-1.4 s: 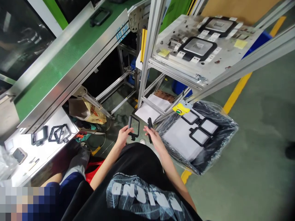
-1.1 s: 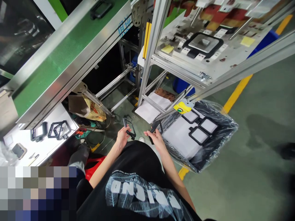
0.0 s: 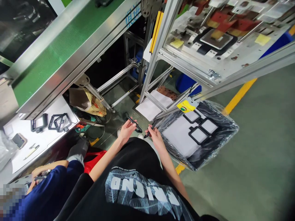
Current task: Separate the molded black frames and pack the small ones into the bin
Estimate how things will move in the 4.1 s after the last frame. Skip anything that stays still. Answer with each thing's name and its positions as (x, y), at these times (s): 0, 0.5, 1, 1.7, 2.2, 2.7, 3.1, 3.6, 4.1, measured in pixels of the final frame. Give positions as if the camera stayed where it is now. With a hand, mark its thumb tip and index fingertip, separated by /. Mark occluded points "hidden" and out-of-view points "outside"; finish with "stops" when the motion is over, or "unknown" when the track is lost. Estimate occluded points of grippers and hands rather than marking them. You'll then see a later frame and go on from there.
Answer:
left hand: (136, 124)/(133, 118) (138, 126)/(135, 119) (139, 127)/(134, 118) (139, 128)/(136, 120) (140, 128)/(136, 120) (140, 128)/(137, 120) (140, 128)/(138, 120) (141, 127)/(140, 122) (140, 127)/(140, 123)
right hand: (149, 126)/(148, 125) (148, 126)/(146, 125) (145, 128)/(146, 124) (144, 129)/(146, 125) (144, 129)/(145, 125) (141, 134)/(144, 128) (142, 133)/(145, 127) stops

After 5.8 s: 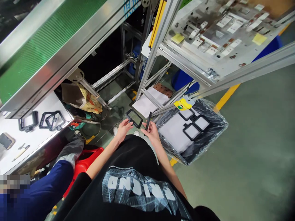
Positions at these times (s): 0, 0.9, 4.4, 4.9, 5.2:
black plastic frame with insert: (135, 118) (144, 97) (213, 47) (213, 47) hidden
black plastic frame with insert: (148, 121) (156, 124) outside hidden hidden
left hand: (133, 122)/(131, 119) (136, 103)/(136, 98) (96, 53)/(104, 61) (75, 6)/(76, 8) outside
right hand: (142, 128)/(146, 122) (169, 125)/(162, 130) (123, 85)/(126, 89) (106, 3)/(106, 8) outside

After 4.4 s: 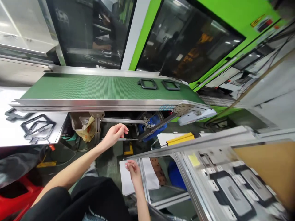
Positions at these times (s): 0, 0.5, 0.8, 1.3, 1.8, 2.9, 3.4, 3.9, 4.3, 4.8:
black molded open frame with hinge: (148, 84) (148, 84) (148, 84) (146, 82) (113, 84) outside (9, 114) (10, 115) (18, 115) (24, 114)
black molded open frame with hinge: (171, 85) (171, 85) (171, 85) (180, 75) (163, 80) (40, 86) (49, 88) (45, 88) (62, 91) (82, 100)
left hand: (127, 126)/(128, 131) (137, 93)/(136, 93) (144, 87)/(148, 82) (142, 84)/(142, 85) (105, 90)/(104, 90) outside outside outside outside/(6, 126) outside/(13, 124)
right hand: (127, 157)/(127, 158) (156, 102)/(154, 102) (166, 87)/(167, 84) (172, 80)/(174, 78) (165, 95)/(162, 82) (35, 97)/(44, 87) (37, 97)/(49, 89) (34, 100)/(41, 89) (52, 108)/(59, 94) (67, 110)/(87, 100)

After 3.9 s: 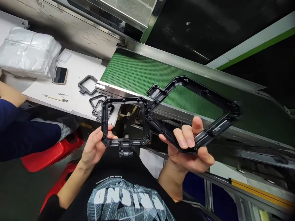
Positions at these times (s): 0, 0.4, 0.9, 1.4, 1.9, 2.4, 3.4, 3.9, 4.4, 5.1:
black molded open frame with hinge: (126, 122) (132, 124) (143, 129) (148, 130) (148, 131) (149, 133) (138, 114) (139, 112) (137, 111) (137, 111)
black molded open frame with hinge: (193, 114) (206, 120) (204, 126) (206, 129) (217, 126) (230, 131) (198, 143) (194, 140) (212, 136) (213, 133)
left hand: (102, 131)/(110, 127) (108, 132)/(115, 128) (114, 133)/(124, 131) (120, 133)/(129, 131) (121, 133)/(130, 132) (123, 135)/(130, 135) (168, 121)/(163, 122) (164, 119)/(162, 123) (163, 118)/(160, 121) (163, 120)/(160, 122)
right hand: (202, 145)/(197, 120) (209, 154)/(207, 127) (223, 162)/(223, 137) (221, 164)/(226, 139) (225, 162)/(229, 138) (228, 167)/(237, 143) (169, 161)/(175, 147) (162, 157)/(170, 144) (179, 164)/(188, 142) (187, 166)/(199, 146)

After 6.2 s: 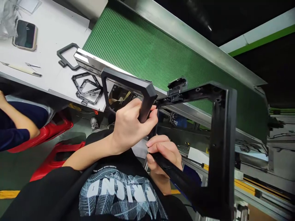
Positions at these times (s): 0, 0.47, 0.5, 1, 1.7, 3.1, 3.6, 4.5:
black molded open frame with hinge: (128, 95) (133, 91) (134, 91) (131, 92) (116, 113) (109, 119) (111, 127) (96, 132)
black molded open frame with hinge: hidden hidden hidden hidden (222, 123) (165, 134) (165, 123) (164, 107)
left hand: (154, 109)/(156, 109) (151, 108)/(153, 112) (151, 108)/(153, 112) (154, 109)/(155, 112) (137, 121)/(132, 126) (138, 134)/(143, 132) (144, 153)/(148, 138) (148, 160)/(142, 137)

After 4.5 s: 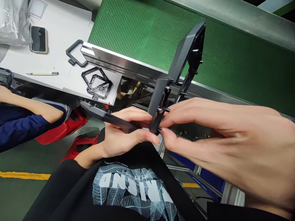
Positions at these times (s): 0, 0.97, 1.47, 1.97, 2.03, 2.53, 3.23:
black molded open frame with hinge: (107, 117) (112, 118) (108, 108) (98, 116) (99, 119) (110, 118) (97, 117)
black molded open frame with hinge: (179, 83) (180, 92) (167, 101) (141, 109) (139, 106) (38, 45) (74, 56)
left hand: (162, 142)/(154, 120) (155, 138)/(154, 122) (134, 119)/(141, 112) (111, 117)/(121, 114) (106, 116)/(117, 113) (111, 119)/(113, 121) (91, 122)/(95, 118)
right hand: (163, 125)/(163, 127) (158, 129)/(168, 141) unknown

